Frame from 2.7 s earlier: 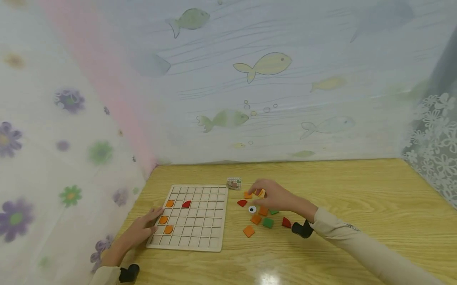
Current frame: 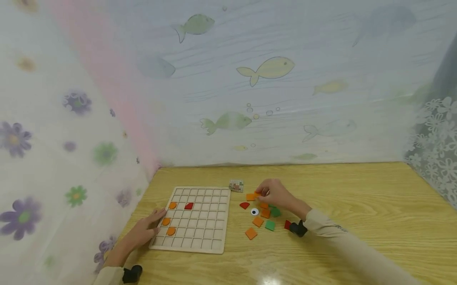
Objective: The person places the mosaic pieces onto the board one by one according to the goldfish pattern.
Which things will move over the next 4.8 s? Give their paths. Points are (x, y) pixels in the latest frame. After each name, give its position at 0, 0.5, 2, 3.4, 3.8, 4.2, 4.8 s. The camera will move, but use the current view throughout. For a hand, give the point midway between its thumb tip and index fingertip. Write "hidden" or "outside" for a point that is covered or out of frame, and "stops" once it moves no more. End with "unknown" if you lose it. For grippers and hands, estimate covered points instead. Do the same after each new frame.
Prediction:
orange square tile: (256, 195) (234, 198) (184, 214) stops
right hand: (254, 196) (230, 199) (182, 216) (193, 217) (204, 213) (221, 209) (247, 209)

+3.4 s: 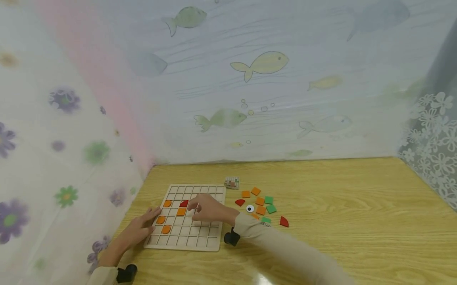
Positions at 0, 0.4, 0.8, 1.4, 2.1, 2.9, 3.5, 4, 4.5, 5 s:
round white eye tile: (250, 208) (250, 208) (250, 208) (250, 208) (250, 208) (245, 209) (219, 209) (198, 213) (185, 217) (180, 219)
right hand: (189, 215) (199, 211) (217, 207) (242, 206) (244, 209) (241, 210) (215, 210) (195, 216) (182, 218) (178, 221)

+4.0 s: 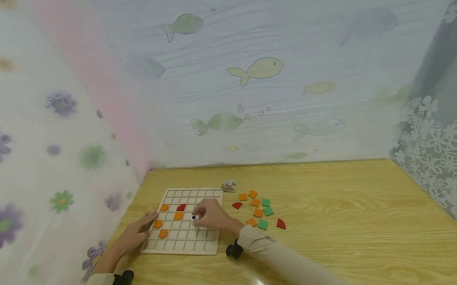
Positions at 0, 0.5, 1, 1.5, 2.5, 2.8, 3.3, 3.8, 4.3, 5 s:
round white eye tile: (195, 217) (182, 221) (177, 223) stops
right hand: (192, 219) (179, 222) (175, 224) (174, 224) (184, 220) (201, 213) (224, 207) (242, 202) (259, 207) (277, 228)

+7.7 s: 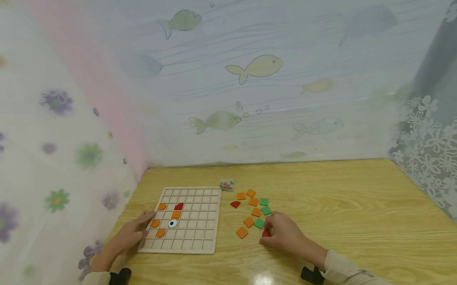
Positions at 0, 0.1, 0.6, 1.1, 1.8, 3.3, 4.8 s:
red quarter-circle tile: (266, 234) (266, 233) (266, 236) (263, 235) (232, 227) (176, 230) (171, 233)
right hand: (260, 236) (260, 236) (262, 238) (259, 237) (228, 230) (173, 232) (168, 234)

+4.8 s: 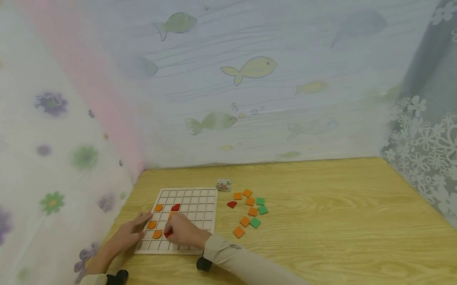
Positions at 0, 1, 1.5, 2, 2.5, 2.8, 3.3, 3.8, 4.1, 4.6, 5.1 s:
orange square tile: (239, 232) (239, 232) (239, 232) (239, 232) (238, 232) (238, 234) (235, 234) (226, 233) (210, 232) (187, 234) (179, 234)
right hand: (165, 235) (178, 229) (204, 225) (224, 227) (234, 232) (235, 235) (233, 234) (225, 233) (208, 233) (185, 236) (176, 235)

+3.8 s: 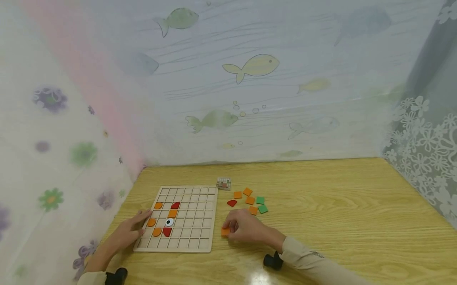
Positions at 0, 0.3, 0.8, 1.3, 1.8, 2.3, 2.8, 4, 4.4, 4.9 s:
orange square tile: (226, 232) (210, 230) (186, 233) (178, 232) stops
right hand: (224, 232) (207, 231) (184, 234) (176, 234) (173, 233) (179, 234) (196, 229) (242, 219) (250, 217) (248, 212)

